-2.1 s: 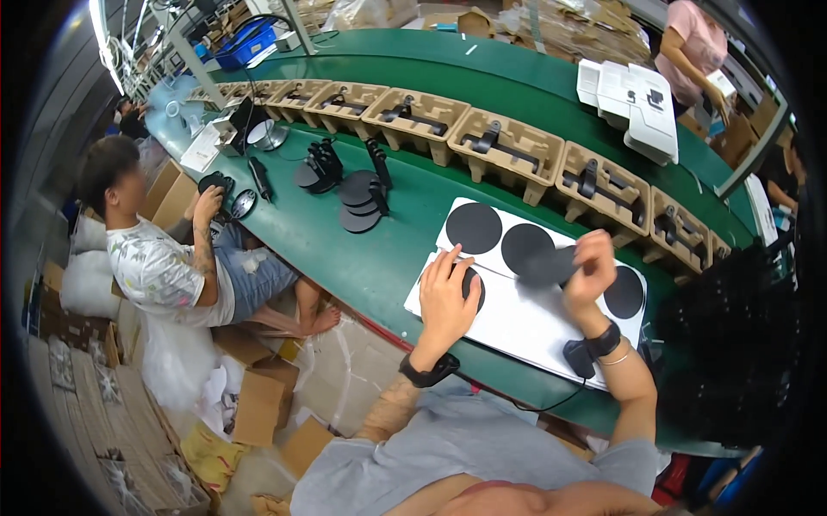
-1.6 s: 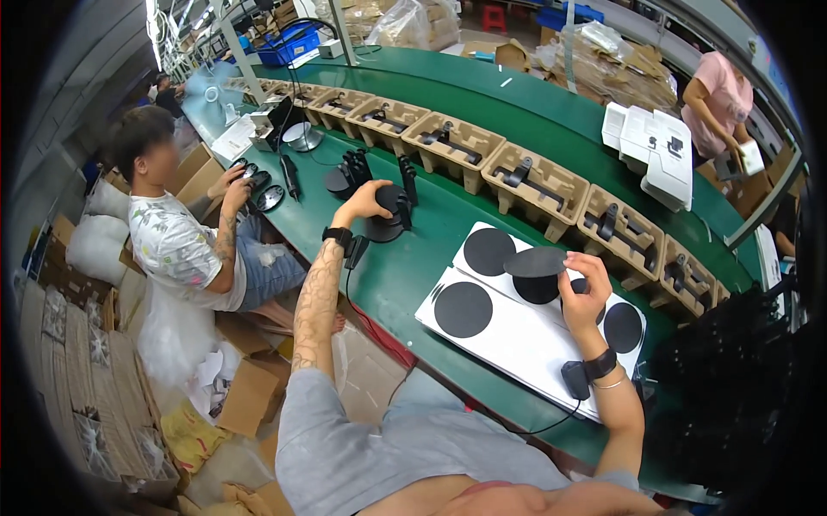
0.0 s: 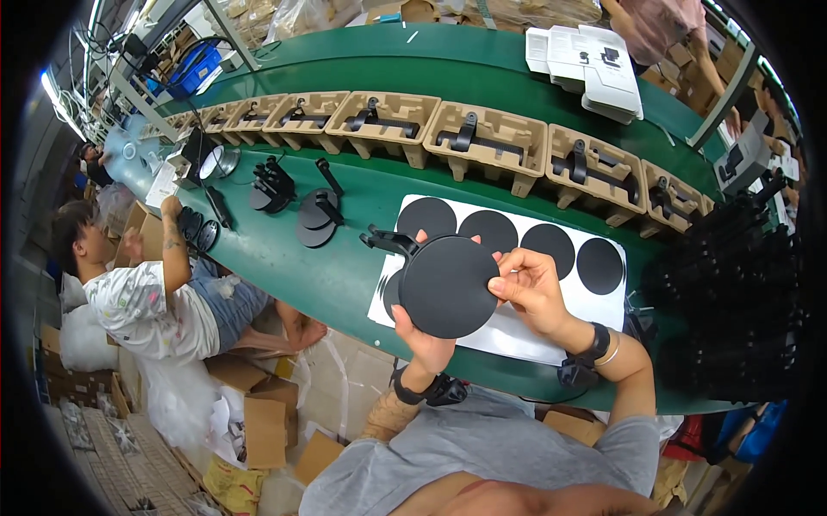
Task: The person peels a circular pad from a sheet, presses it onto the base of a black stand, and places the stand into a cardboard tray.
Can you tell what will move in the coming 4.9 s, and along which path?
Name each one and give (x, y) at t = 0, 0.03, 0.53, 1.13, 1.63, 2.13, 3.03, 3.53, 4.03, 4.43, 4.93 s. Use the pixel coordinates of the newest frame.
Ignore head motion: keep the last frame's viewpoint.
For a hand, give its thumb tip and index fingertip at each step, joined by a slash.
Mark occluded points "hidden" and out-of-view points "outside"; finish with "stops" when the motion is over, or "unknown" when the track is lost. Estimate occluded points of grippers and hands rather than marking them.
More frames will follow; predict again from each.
black circular pad: (450, 286) (448, 286) (438, 293) (410, 259) (545, 148) (535, 149) (511, 152) (511, 152) (511, 152) (511, 152) hidden
black stand with round base: (439, 283) (437, 282) (426, 288) (401, 261) (539, 145) (519, 150) stops
black circular pad: (393, 295) (393, 295) (393, 295) (393, 295) (393, 295) (393, 295) (393, 295) (300, 292) (241, 189) (211, 221) (182, 246)
black stand with round base: (317, 214) (317, 214) (317, 214) (317, 214) (317, 214) (317, 214) (317, 214) (317, 214) (250, 204) (228, 203) (95, 235)
left hand: (383, 301)/(417, 232) (382, 302)/(417, 231) (429, 328)/(406, 254) (389, 276)/(368, 239) (422, 270)/(426, 258) (360, 292)/(345, 262) (364, 328)/(319, 259) (354, 323)/(325, 261) (272, 214)/(260, 186) (257, 211)/(235, 184) (165, 263)/(206, 206)
right hand: (492, 283)/(498, 280) (491, 283)/(497, 279) (461, 279)/(470, 279) (425, 282)/(416, 254) (544, 142)/(547, 144) (532, 153)/(532, 152) (353, 283)/(349, 268) (344, 281)/(332, 267) (319, 187)/(317, 169) (293, 205)/(288, 196) (246, 244)/(256, 238)

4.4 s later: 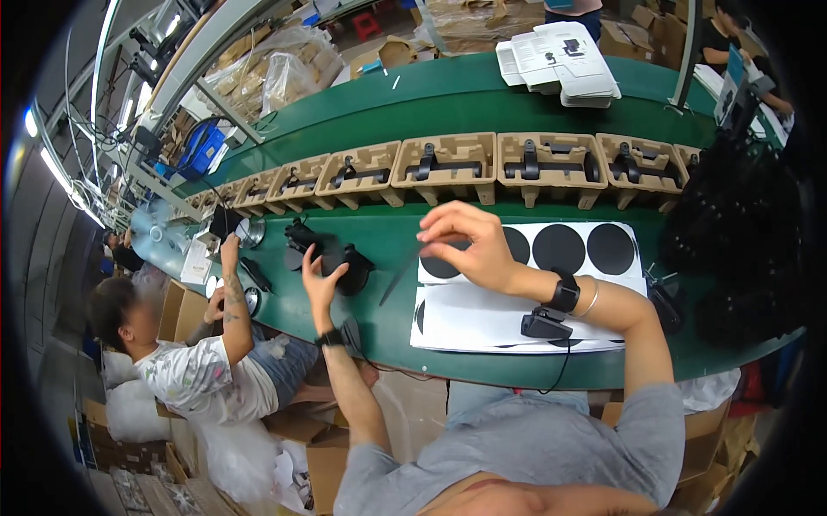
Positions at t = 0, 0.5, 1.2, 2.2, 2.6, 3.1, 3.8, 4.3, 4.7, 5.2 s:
black circular pad: (403, 272) (370, 305) (350, 295) (340, 311) (316, 297) (460, 142) (479, 149) (493, 154) stops
black stand with round base: (331, 262) (368, 305) (348, 293) (319, 308) (309, 298) (451, 140) (482, 148) stops
white backing sheet: (517, 316) (517, 316) (517, 316) (517, 316) (517, 316) (517, 316) (517, 316) (444, 326) (425, 301) (403, 312)
left hand: (346, 266)/(315, 244) (306, 331)/(334, 266) (298, 323)/(324, 247) (306, 350)/(298, 266) (297, 340)/(299, 267) (376, 308)/(369, 280) (389, 309)/(372, 288) (364, 311)/(345, 289) (347, 299)/(334, 283) (392, 349)/(398, 323)
right hand: (432, 248)/(428, 240) (413, 290)/(421, 283) (399, 281)/(408, 275) (391, 280)/(405, 265) (362, 324)/(335, 300) (469, 131)/(473, 113) (447, 195)/(479, 174) (427, 406)/(443, 329) (485, 361)/(539, 315) (423, 337)/(425, 301)

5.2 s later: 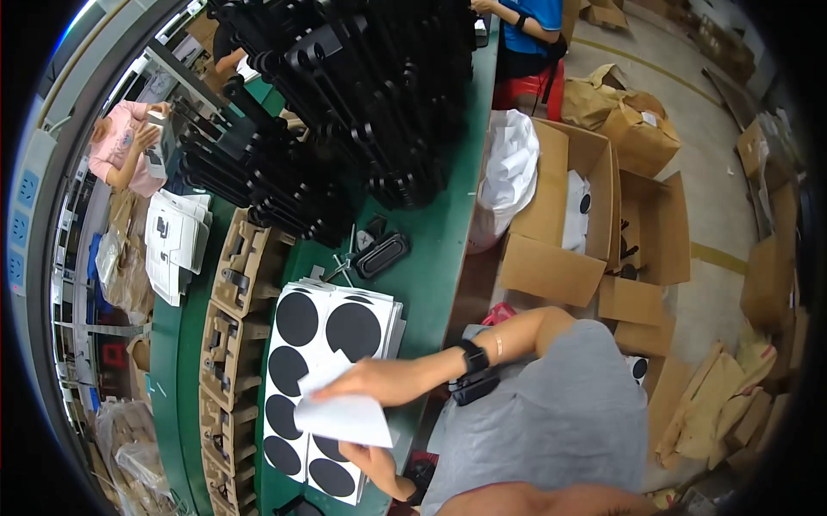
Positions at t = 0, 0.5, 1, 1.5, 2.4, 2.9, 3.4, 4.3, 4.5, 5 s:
white backing sheet: (341, 408) (536, 106) hidden hidden hidden hidden hidden hidden hidden hidden
black circular pad: (353, 330) (353, 330) (353, 330) (353, 330) (353, 330) (350, 303) (397, 209) outside outside outside
black stand with round base: (275, 504) (275, 504) (275, 504) (275, 504) (275, 504) (275, 504) (275, 504) outside outside outside
left hand: (367, 428)/(346, 416) (317, 455)/(303, 450) (321, 427)/(317, 428) (325, 417)/(309, 420) (319, 405)/(311, 403) (310, 401)/(304, 401) (288, 479)/(274, 485) outside outside outside
right hand: (349, 402)/(313, 393) (541, 158)/(546, 145) (486, 168)/(480, 163) (535, 163)/(525, 160) (339, 302)/(322, 313) (335, 271)/(328, 276) (383, 161)/(394, 157) (219, 503)/(211, 493) (242, 515)/(237, 507) outside/(245, 509)

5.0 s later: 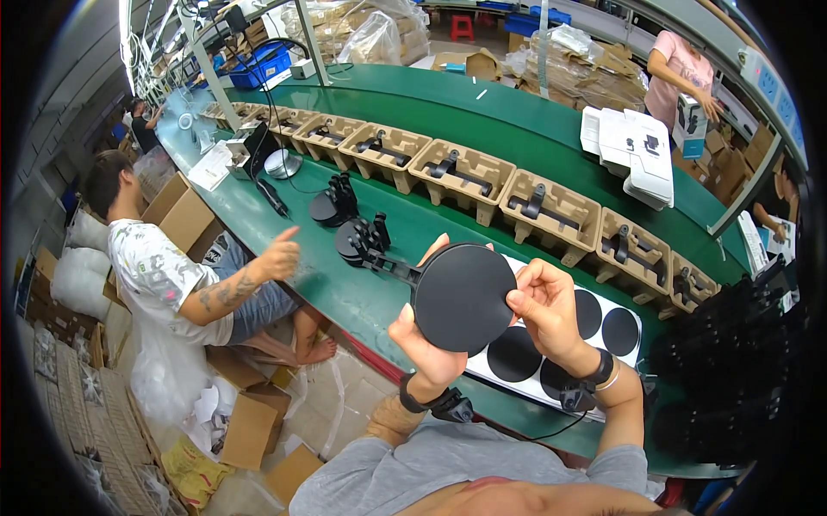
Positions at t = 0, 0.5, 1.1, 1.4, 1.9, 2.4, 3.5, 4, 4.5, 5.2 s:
black circular pad: (467, 298) (457, 292) (435, 293) (434, 278) (414, 285) (516, 197) (597, 254) stops
black stand with round base: (456, 294) (448, 289) (431, 292) (425, 281) (397, 290) (509, 194) (590, 258) stops
black circular pad: (585, 313) (585, 313) (585, 313) (585, 313) (585, 313) (585, 313) (501, 297) (495, 297) (547, 245) (472, 325)
black stand with round base: hidden hidden hidden hidden hidden (325, 233) (283, 230) (424, 278) (402, 269) (465, 315)
left hand: (399, 299)/(440, 239) (387, 297)/(431, 233) (385, 302)/(412, 236) (392, 292)/(401, 240) (405, 297)/(411, 259) (410, 278)/(406, 248) (298, 238)/(282, 220) (408, 262)/(418, 249) (391, 245)/(403, 240) (404, 304)/(473, 252)
right hand: (509, 295)/(517, 291) (503, 292)/(516, 291) (481, 284)/(513, 287) (446, 331)/(445, 288) (442, 303)/(420, 280) (524, 199)/(530, 181) (500, 287)/(491, 274) (481, 288)/(475, 280) (550, 249)/(556, 249) (509, 334)/(514, 333)

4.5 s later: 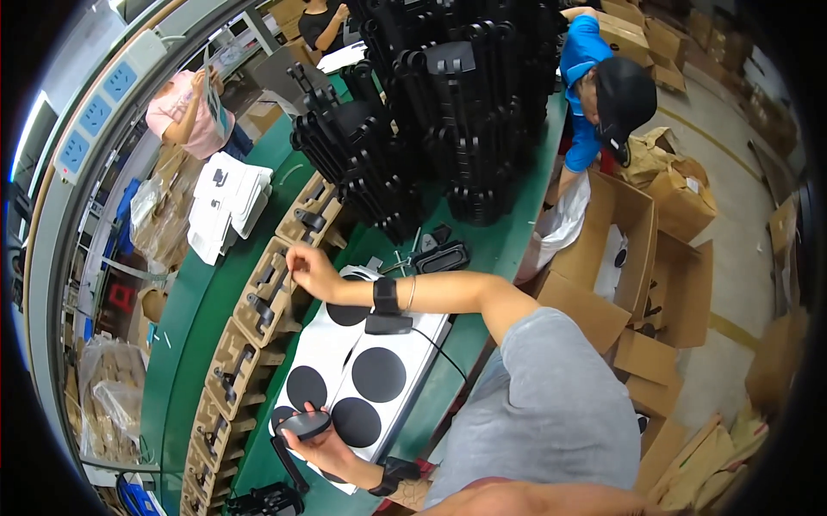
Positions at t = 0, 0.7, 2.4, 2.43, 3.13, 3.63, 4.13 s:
black circular pad: (284, 286) (273, 460) (320, 448) (321, 446) (241, 378) (238, 306) hidden
black stand with round base: (304, 426) (257, 478) (300, 435) (301, 434) (238, 371) (237, 302) (270, 277)
left hand: (282, 432)/(281, 416) (305, 466)/(267, 390) (310, 415)/(297, 399) (310, 417)/(296, 400) (263, 481)/(248, 485) (329, 489)/(299, 489) (315, 467)/(287, 467)
right hand: (294, 276)/(293, 272) (346, 365)/(347, 358) (308, 393)/(283, 386) (307, 391)/(280, 384) (251, 344)/(230, 347) (244, 272)/(236, 263) (281, 262)/(282, 255)

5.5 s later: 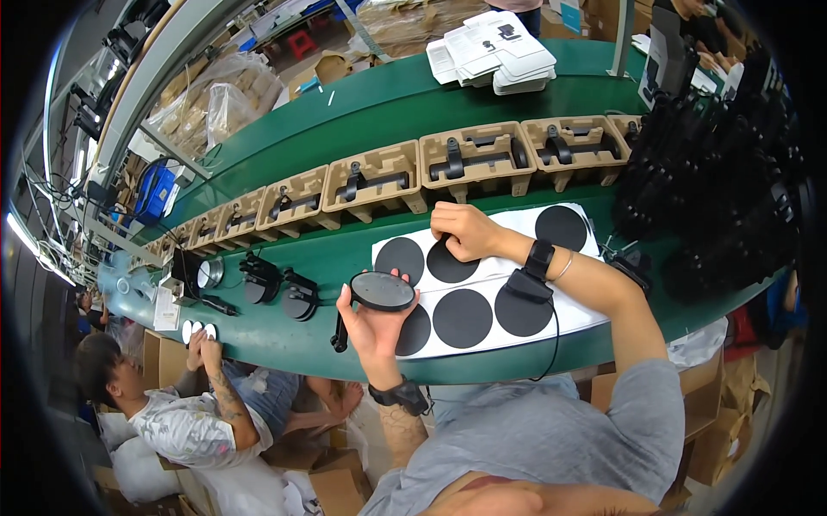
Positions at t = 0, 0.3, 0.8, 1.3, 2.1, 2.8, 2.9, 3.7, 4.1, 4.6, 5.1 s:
black circular pad: (452, 259) (474, 209) (402, 316) (379, 319) (362, 318) (361, 268) (362, 245) (414, 188) (441, 161) stops
black stand with round base: (381, 292) (385, 283) (331, 330) (288, 362) (257, 361) (297, 297) (307, 269) (433, 155) (433, 163) stops
black circular pad: (399, 258) (399, 258) (399, 258) (399, 258) (399, 258) (399, 258) (399, 258) (399, 258) (399, 258) (352, 275) (371, 203)
left hand: (342, 287)/(370, 272) (350, 279)/(373, 259) (337, 346)/(353, 245) (336, 356)/(345, 250) (374, 345)/(325, 264) (402, 322)/(361, 254) (411, 320)/(369, 254) (376, 298)/(344, 262) (390, 287)/(352, 235) (385, 287)/(349, 240) (376, 282)/(357, 250)
right hand: (453, 235)/(447, 235) (483, 181)/(484, 174) (463, 282)/(471, 271) (458, 276)/(469, 268) (430, 279)/(434, 261) (420, 270)/(398, 267) (418, 246)/(397, 240) (451, 157)/(452, 152) (383, 248)/(372, 244) (376, 250)/(363, 245) (409, 183)/(416, 178)

